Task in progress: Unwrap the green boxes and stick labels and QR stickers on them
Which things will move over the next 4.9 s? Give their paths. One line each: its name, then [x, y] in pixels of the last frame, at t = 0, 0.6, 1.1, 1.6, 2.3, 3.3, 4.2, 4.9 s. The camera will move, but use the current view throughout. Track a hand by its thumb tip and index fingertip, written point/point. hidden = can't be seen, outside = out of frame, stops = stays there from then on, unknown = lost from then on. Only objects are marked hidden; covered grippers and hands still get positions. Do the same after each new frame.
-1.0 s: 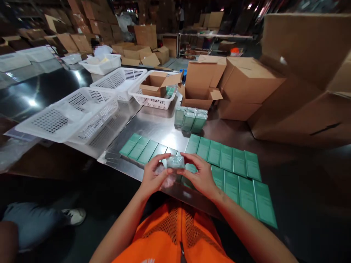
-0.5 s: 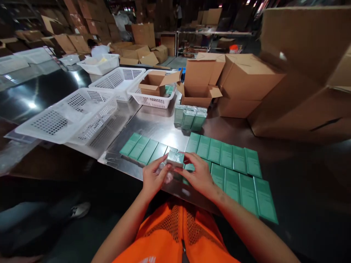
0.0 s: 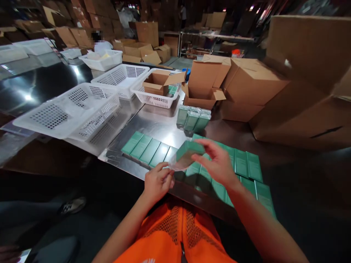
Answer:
green box: [189, 152] [184, 140] hidden hidden [185, 142] stops
green box: [182, 117] [182, 117] hidden hidden [178, 119] [178, 158] [182, 118] [176, 132]
crumpled clear plastic wrap: [171, 172] [156, 200] [148, 179] [138, 177] [105, 199] [166, 172] [155, 182] [142, 183]
left hand: [169, 171]/[172, 175] [154, 193]/[152, 184] [152, 179]/[162, 171] [144, 166]/[151, 170] [106, 188]/[110, 205] [176, 168]/[173, 160] [155, 169]/[155, 171] [142, 177]/[129, 190]
right hand: [194, 152]/[195, 142] [187, 131]/[189, 130] unknown

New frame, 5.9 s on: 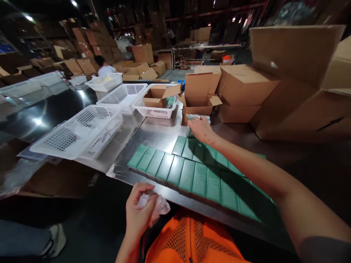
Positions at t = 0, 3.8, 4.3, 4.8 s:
green box: [192, 124] [171, 142] stops
green box: hidden [190, 123] [191, 140] [193, 168]
crumpled clear plastic wrap: [155, 205] [135, 226] [143, 200] [183, 175]
left hand: [155, 191]/[153, 191] [142, 217]/[137, 228] [154, 191]/[152, 202] [194, 174]/[189, 158]
right hand: [194, 126]/[188, 124] [189, 119]/[186, 112] unknown

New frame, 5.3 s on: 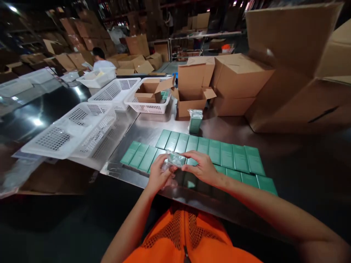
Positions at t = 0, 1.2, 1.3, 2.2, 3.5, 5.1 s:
green box: [177, 160] [180, 156] [179, 156] [152, 128] [155, 137] [155, 137]
green box: [195, 123] [195, 123] [195, 123] [195, 123] [191, 128] [181, 157]
crumpled clear plastic wrap: [167, 174] [168, 174] [168, 175] [137, 177] [174, 177] [171, 176]
left hand: [176, 165]/[174, 159] [175, 161]/[174, 150] [174, 161]/[174, 152] [132, 190]/[131, 202] [175, 152]/[173, 145] [180, 168]/[178, 163]
right hand: [181, 167]/[178, 157] [179, 162]/[183, 147] [178, 162]/[182, 148] [149, 117]/[151, 118] [191, 140]/[198, 133] [183, 171]/[182, 149]

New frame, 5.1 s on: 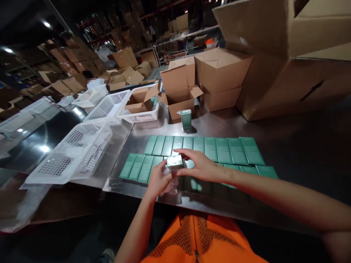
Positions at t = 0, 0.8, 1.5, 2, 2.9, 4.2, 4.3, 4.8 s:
green box: [175, 162] [148, 158] [142, 146] stops
green box: [186, 120] [186, 120] [186, 120] [182, 125] [177, 159] [178, 158] [178, 158] [175, 154]
crumpled clear plastic wrap: [169, 183] [162, 179] [133, 215] [135, 210] [167, 173] [169, 176] [170, 176] [174, 173]
left hand: [177, 173]/[174, 168] [159, 181]/[159, 191] [140, 221]/[137, 217] [136, 203]/[144, 187] [176, 163]/[172, 156] [173, 166]/[171, 158] [173, 167]/[171, 159] [169, 171]/[171, 174]
right hand: [178, 176]/[174, 154] [147, 157]/[149, 148] [142, 139]/[144, 134] [181, 123]/[177, 118] [178, 163]/[173, 151] [175, 169]/[175, 153] [176, 171]/[175, 155] [170, 153]/[169, 146]

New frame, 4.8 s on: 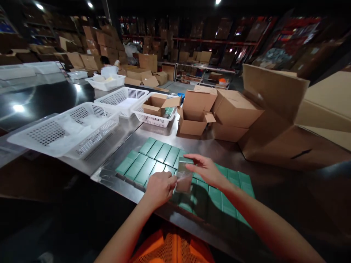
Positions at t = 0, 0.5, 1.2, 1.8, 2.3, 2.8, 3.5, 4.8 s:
green box: [185, 167] [156, 132] [139, 143] stops
crumpled clear plastic wrap: [177, 184] [146, 201] [126, 181] [178, 186] [174, 202] [176, 192] [177, 183] [193, 176]
left hand: [173, 181]/[172, 184] [138, 217]/[137, 227] [124, 191]/[132, 185] [178, 185]/[173, 184] unknown
right hand: [185, 164]/[182, 157] [160, 121]/[162, 123] [134, 158]/[135, 152] [197, 178]/[195, 182] [178, 204]/[178, 209] [180, 208]/[185, 209] [186, 191]/[197, 206] [202, 180]/[208, 195]

